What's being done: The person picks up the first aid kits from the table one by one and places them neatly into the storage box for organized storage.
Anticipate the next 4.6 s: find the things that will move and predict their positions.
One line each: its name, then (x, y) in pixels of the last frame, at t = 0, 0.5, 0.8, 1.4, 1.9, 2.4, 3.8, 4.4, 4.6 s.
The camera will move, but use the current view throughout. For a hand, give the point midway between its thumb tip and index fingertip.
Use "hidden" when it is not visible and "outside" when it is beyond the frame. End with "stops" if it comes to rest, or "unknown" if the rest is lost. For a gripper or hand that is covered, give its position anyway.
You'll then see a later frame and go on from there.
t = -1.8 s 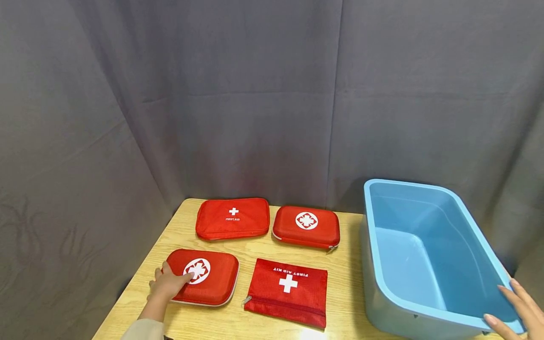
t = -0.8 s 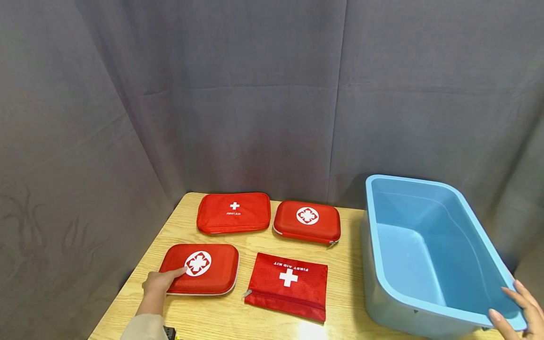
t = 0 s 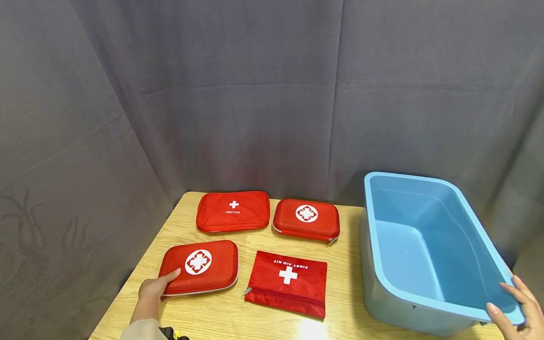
large red hard-shell first aid case: (199, 267) (198, 267) (199, 267) (198, 265) (201, 255) (215, 246) (249, 238) (263, 236) (267, 236)

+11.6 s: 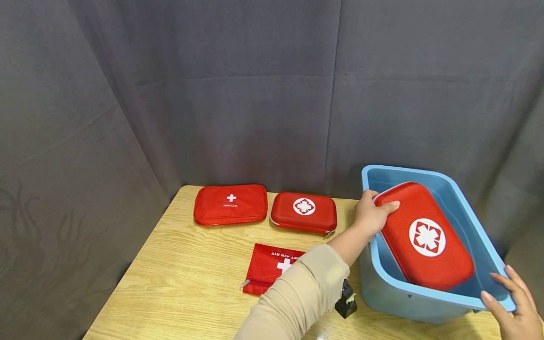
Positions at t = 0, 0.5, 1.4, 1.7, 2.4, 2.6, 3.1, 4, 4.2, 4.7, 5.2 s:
large red hard-shell first aid case: hidden (427, 239) (426, 253) (424, 256) (418, 261) (417, 262) (416, 262) (399, 259) stops

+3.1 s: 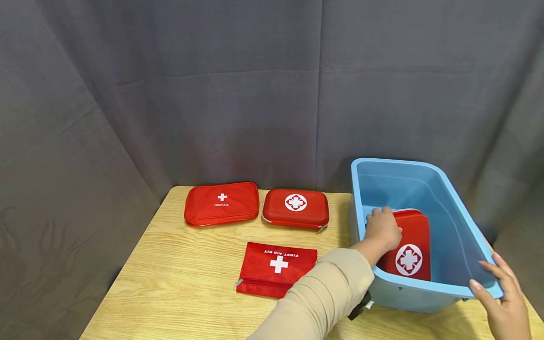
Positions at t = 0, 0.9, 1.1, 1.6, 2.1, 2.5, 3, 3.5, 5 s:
large red hard-shell first aid case: (406, 253) (390, 251) stops
left hand: (388, 218) (387, 209) (378, 207) (352, 209) (324, 214) (313, 220) (297, 231) (286, 238) (269, 248)

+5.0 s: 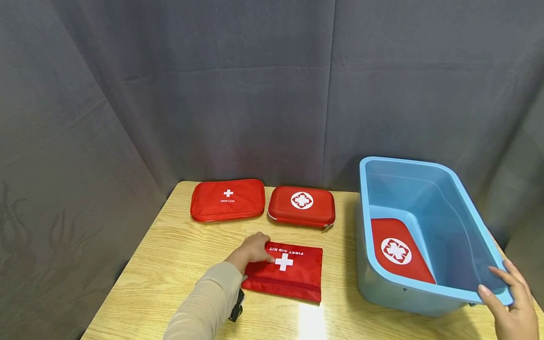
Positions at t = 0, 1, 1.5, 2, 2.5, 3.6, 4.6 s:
flat red first aid kit zipper pouch: (283, 270) (289, 275) (292, 279) (293, 281) (297, 275) (304, 226) (328, 200)
left hand: (274, 245) (271, 254) (272, 254) (273, 256) (273, 252) (278, 226) (297, 212)

